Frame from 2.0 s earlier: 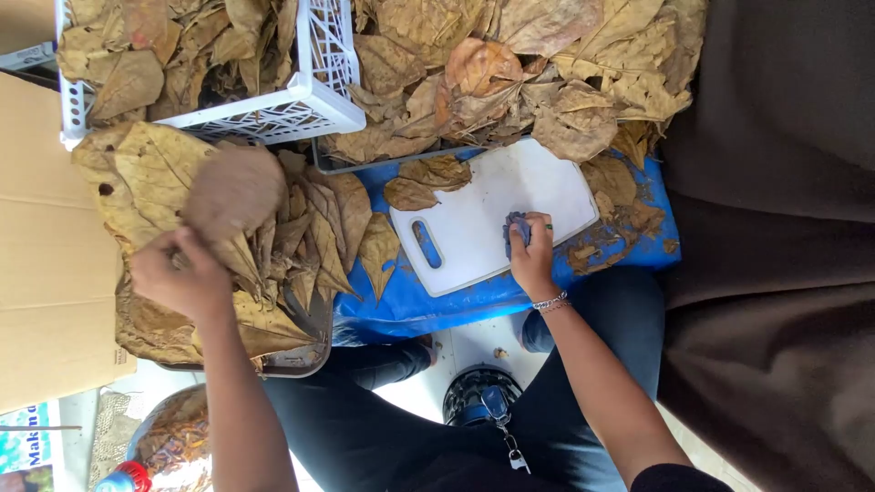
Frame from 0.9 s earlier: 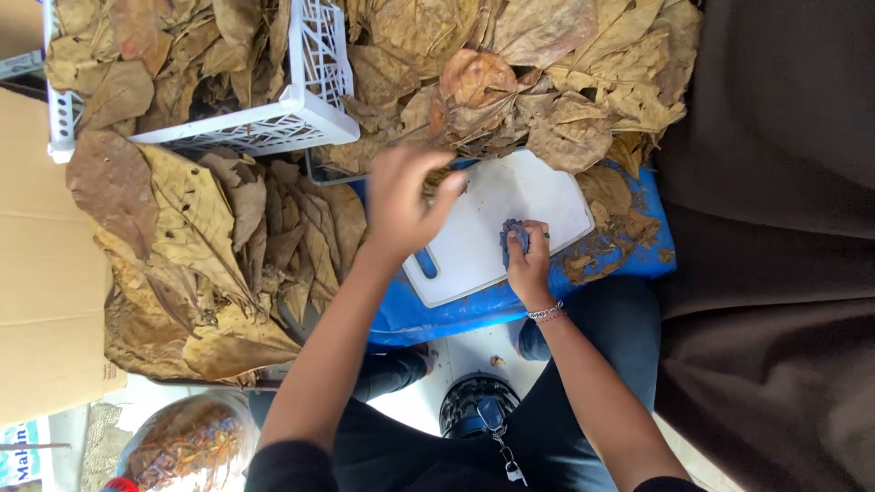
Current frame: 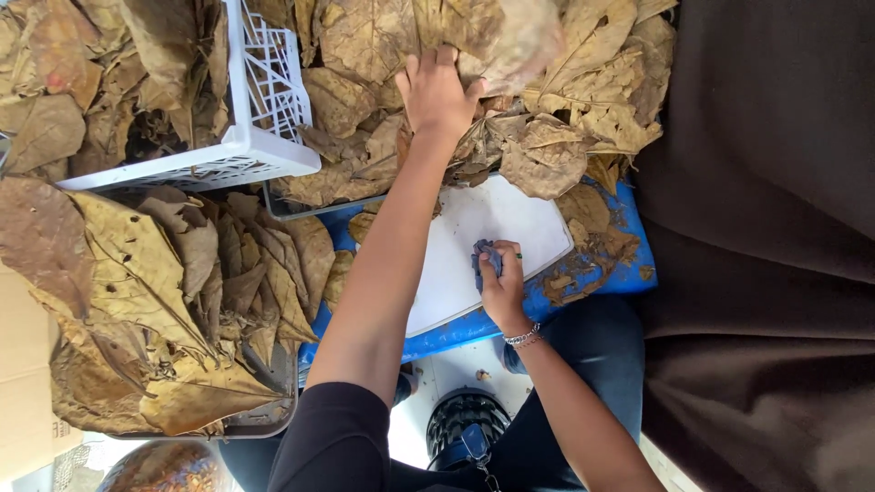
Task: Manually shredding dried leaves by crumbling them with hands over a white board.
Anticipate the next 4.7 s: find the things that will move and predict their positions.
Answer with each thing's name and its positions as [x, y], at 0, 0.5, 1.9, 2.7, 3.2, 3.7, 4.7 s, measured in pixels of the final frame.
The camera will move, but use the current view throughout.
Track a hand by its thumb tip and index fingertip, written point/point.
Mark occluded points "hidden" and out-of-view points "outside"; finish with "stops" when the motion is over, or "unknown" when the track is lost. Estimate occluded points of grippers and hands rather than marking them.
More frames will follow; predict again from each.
blue-grey cloth: [484, 261] [485, 259] [431, 291] [443, 268] [442, 263] [445, 260] [462, 234]
small tan oval leaf: [509, 38] [479, 20] [470, 257] [471, 250] [472, 248] [470, 250] [464, 257]
left hand: [475, 83]/[452, 59] [452, 14]/outside [431, 285]/[427, 263] [438, 280]/[430, 283] stops
right hand: [482, 259]/[486, 256] [483, 258]/[485, 253] [426, 308]/[424, 270] [455, 282]/[438, 254] [453, 273]/[436, 254] [454, 265]/[441, 249] [463, 249]/[464, 241]

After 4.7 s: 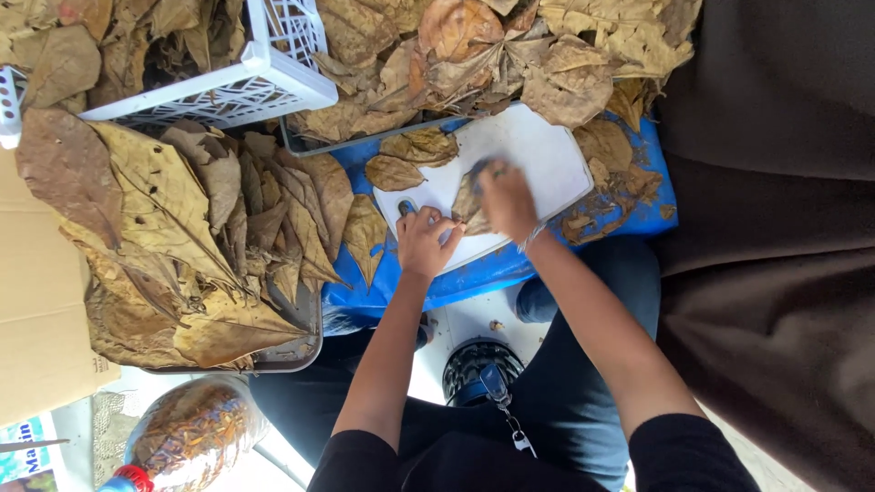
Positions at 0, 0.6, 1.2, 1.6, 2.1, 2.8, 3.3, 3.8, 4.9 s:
blue-grey cloth: [481, 175] [506, 150] [474, 174] [484, 186] [497, 182] [474, 192] [495, 164] [531, 225] [551, 208]
small tan oval leaf: [484, 198] [486, 193] [490, 192] [494, 191] [490, 190] [498, 191] [493, 195] [498, 194] [479, 175]
left hand: [461, 224]/[451, 231] [463, 222]/[453, 228] [461, 222]/[452, 229] [459, 222]/[448, 227] [460, 219]/[448, 226] [462, 219]/[453, 218] [462, 220]/[453, 218] [468, 223]/[452, 219] [444, 199]/[449, 210]
right hand: [483, 190]/[484, 183] [500, 175]/[507, 158] [472, 198]/[477, 187] [481, 210]/[485, 194] [492, 208]/[499, 190] [475, 211]/[477, 199] [494, 185]/[497, 169] [530, 222]/[529, 229] [573, 188]/[563, 188]

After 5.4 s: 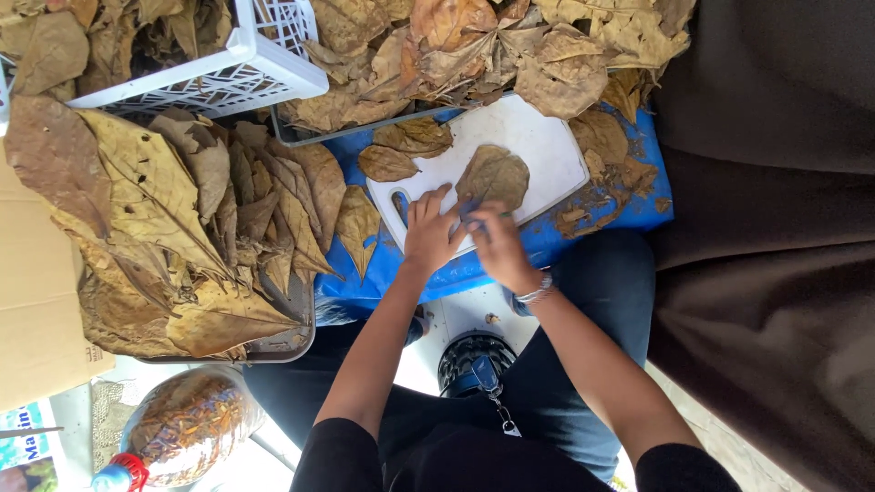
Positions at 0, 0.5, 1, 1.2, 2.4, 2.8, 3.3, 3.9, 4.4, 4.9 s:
blue-grey cloth: [472, 212] [500, 167] [509, 161] [484, 192] [510, 160] [506, 163] [512, 162] [502, 168] [486, 189] [485, 190]
right hand: [471, 227]/[469, 218] [496, 187]/[494, 178] [503, 180]/[508, 169] [479, 215]/[482, 200] [503, 180]/[509, 166] [500, 182]/[508, 165] [506, 182]/[514, 167] [491, 201]/[495, 185] [480, 212]/[483, 198] [478, 215]/[483, 198]

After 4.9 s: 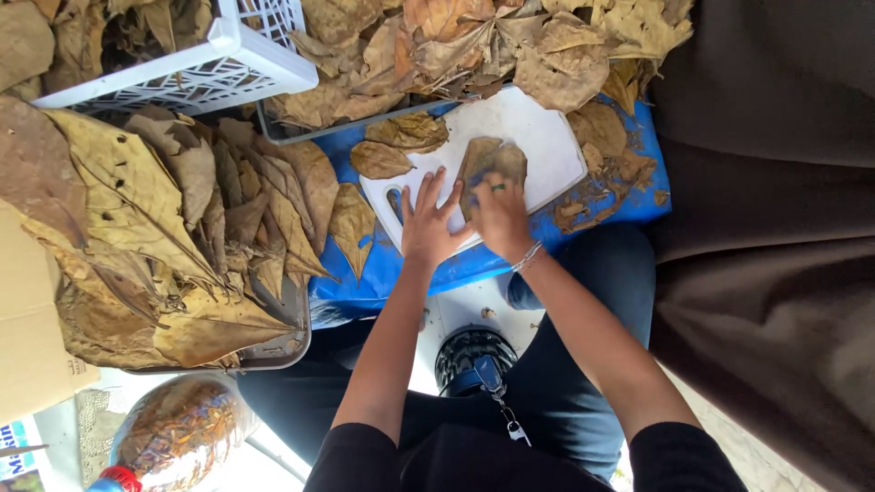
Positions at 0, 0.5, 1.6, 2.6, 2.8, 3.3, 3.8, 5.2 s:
blue-grey cloth: [479, 184] [463, 195] [507, 158] [483, 151] [462, 172] [470, 172] [489, 159] [491, 149]
right hand: [473, 210]/[477, 193] [464, 211]/[465, 200] [502, 174]/[520, 154] [480, 170]/[484, 156] [470, 197]/[466, 180] [488, 193]/[476, 183] [495, 175]/[484, 163] [496, 168]/[481, 154]

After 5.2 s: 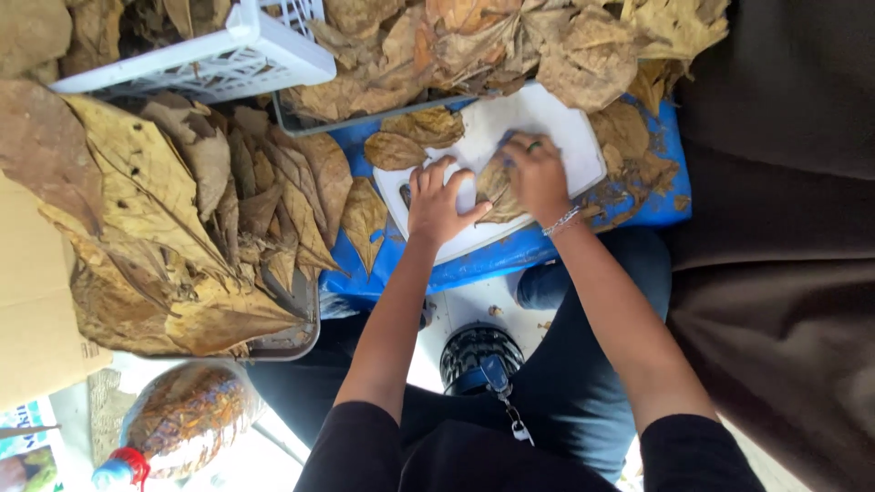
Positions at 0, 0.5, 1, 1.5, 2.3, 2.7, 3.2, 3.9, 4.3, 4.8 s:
blue-grey cloth: [509, 145] [527, 139] [532, 150] [569, 141] [551, 207] [548, 204] [529, 209] [524, 209] [539, 218] outside
small tan oval leaf: [505, 184] [509, 181] [510, 181] [516, 178] [515, 178] [455, 193] [54, 154] [146, 148] [143, 170] [143, 170]
left hand: [487, 208]/[470, 175] [487, 206]/[468, 175] [487, 205]/[470, 174] [486, 202]/[468, 173] [498, 211]/[481, 207] [421, 227]/[408, 220] [53, 215]/[15, 225] [146, 183]/[44, 192] [181, 231]/[135, 214] [425, 353]/[422, 349]
right hand: [512, 165]/[498, 150] [526, 157]/[515, 143] [531, 171]/[520, 156] [564, 157]/[557, 139] [569, 192]/[565, 178] [562, 190]/[557, 172] [542, 196]/[532, 180] [534, 197]/[523, 183] [555, 204]/[549, 184] outside

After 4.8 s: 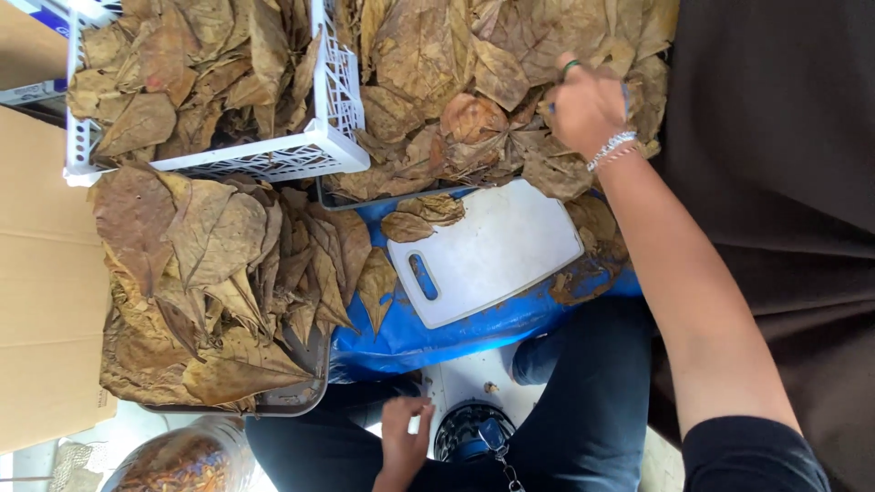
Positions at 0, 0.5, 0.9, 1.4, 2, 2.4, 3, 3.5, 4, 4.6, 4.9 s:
blue-grey cloth: [555, 107] [610, 103] [613, 42] [594, 252] [524, 308] [503, 289] [460, 285] [456, 272] [471, 275] [507, 247] [460, 292]
yellowish pointed leaf: [606, 65] [610, 51] [610, 28] [571, 125] [484, 284] [497, 312] [494, 254] [498, 253] [501, 259] [494, 262] [501, 258]
left hand: [432, 410]/[429, 406] [436, 400]/[430, 390] [435, 397]/[429, 386] [437, 399]/[431, 386] [459, 323]/[453, 314] [480, 295]/[482, 284] [448, 292]/[442, 296] [449, 296]/[442, 302] [455, 291]/[443, 309] [456, 286]/[445, 315] [448, 288]/[441, 312]
right hand: [562, 108]/[558, 107] [563, 105]/[561, 77] [616, 42]/outside [603, 229]/[595, 173] [523, 288]/[509, 278] [498, 294]/[494, 294] [457, 284]/[461, 266] [452, 280]/[451, 261] [477, 278]/[463, 266] [501, 261]/[497, 240] [465, 306]/[456, 283]

